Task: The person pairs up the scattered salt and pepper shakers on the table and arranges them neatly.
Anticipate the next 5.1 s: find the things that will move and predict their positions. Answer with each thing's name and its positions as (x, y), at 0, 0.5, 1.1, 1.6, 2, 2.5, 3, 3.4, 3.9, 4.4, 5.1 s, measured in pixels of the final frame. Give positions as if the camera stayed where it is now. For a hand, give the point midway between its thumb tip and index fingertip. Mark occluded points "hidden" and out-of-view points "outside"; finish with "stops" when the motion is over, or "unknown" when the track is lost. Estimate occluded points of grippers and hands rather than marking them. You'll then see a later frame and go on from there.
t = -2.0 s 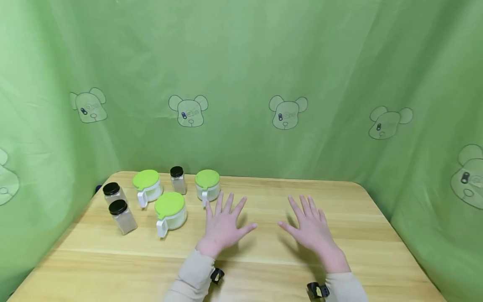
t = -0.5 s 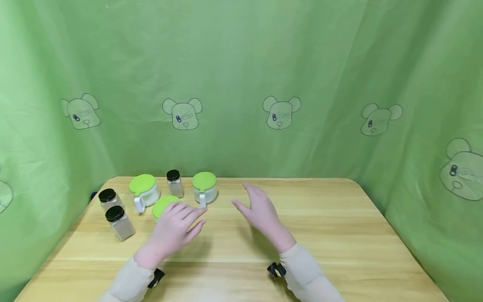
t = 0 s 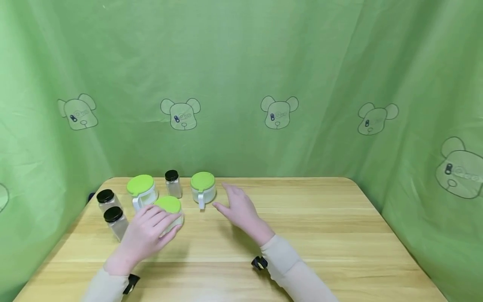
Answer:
left hand: (194, 218) (164, 206) (134, 203) (128, 208) (130, 213) (130, 214) (132, 213) (132, 215) (132, 216) stops
right hand: (231, 191) (219, 187) (215, 184) (216, 180) (215, 181) (216, 181) stops

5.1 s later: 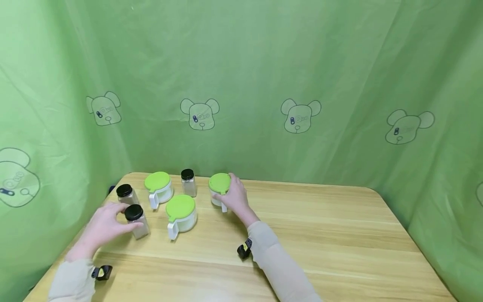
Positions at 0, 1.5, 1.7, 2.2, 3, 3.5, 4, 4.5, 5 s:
black-capped glass shaker: (137, 221) (154, 237) (158, 239) (171, 243) (193, 242) (200, 237) (210, 229) (222, 219) (232, 212)
green-lidded seasoning pot: (221, 190) (243, 192) (249, 192) (258, 194) (274, 197) (286, 199) (296, 202) (308, 204) (319, 207)
left hand: (151, 214) (170, 232) (174, 235) (187, 239) (209, 237) (215, 233) (225, 226) (236, 215) (246, 208)
right hand: (234, 183) (256, 185) (261, 186) (271, 187) (287, 190) (299, 191) (310, 194) (321, 196) (331, 199)

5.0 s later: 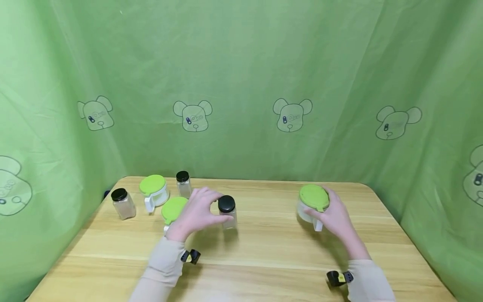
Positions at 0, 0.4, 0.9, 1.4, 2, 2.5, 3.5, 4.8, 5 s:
black-capped glass shaker: (227, 212) (235, 209) (244, 203) (255, 201) (270, 201) (280, 201) (299, 202) (315, 209) (318, 211)
green-lidded seasoning pot: (312, 204) (320, 205) (323, 206) (323, 206) (325, 207) (328, 208) (335, 208) (341, 215) (343, 216)
left hand: (241, 208) (249, 205) (258, 198) (269, 197) (285, 196) (295, 197) (313, 198) (332, 204) (334, 206)
right hand: (325, 196) (332, 197) (336, 199) (336, 199) (337, 200) (340, 200) (348, 201) (355, 208) (356, 209)

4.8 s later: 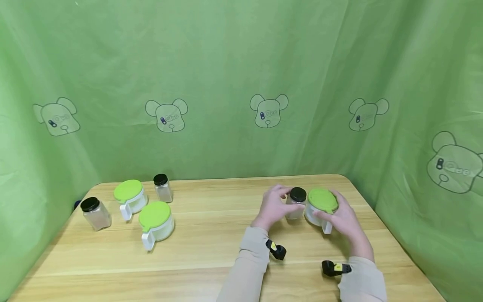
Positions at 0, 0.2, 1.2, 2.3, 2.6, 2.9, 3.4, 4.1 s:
left hand: (311, 197) (314, 198) (316, 201) (316, 201) (317, 200) (317, 200) (316, 194) (303, 190)
right hand: (333, 199) (335, 200) (339, 202) (339, 201) (340, 202) (339, 202) (343, 196) (346, 188)

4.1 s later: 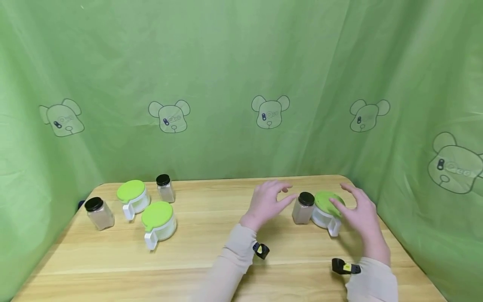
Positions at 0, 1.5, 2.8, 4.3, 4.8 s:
left hand: (305, 190) (262, 215) (222, 211) (168, 188) (160, 186)
right hand: (347, 189) (316, 186) (279, 196) (238, 223) (220, 239)

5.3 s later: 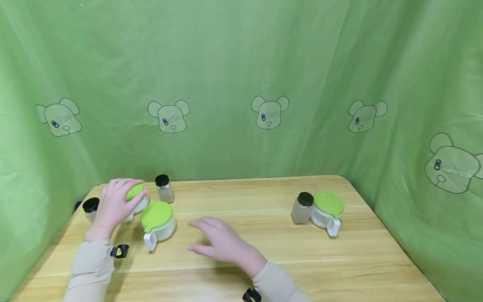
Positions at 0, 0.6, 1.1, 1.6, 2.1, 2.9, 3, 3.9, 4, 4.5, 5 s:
green-lidded seasoning pot: (158, 221) (158, 221) (158, 221) (158, 221) (156, 221) (158, 220) (158, 220) (157, 220) (157, 220) (161, 214) (168, 211)
left hand: (157, 187) (154, 187) (153, 186) (160, 183) (165, 178) (170, 179) (171, 179) (176, 181) stops
right hand: (201, 232) (179, 219) (170, 217) (166, 215) (168, 214) (173, 213) (173, 213) (172, 213) (172, 213) (176, 208) (183, 205)

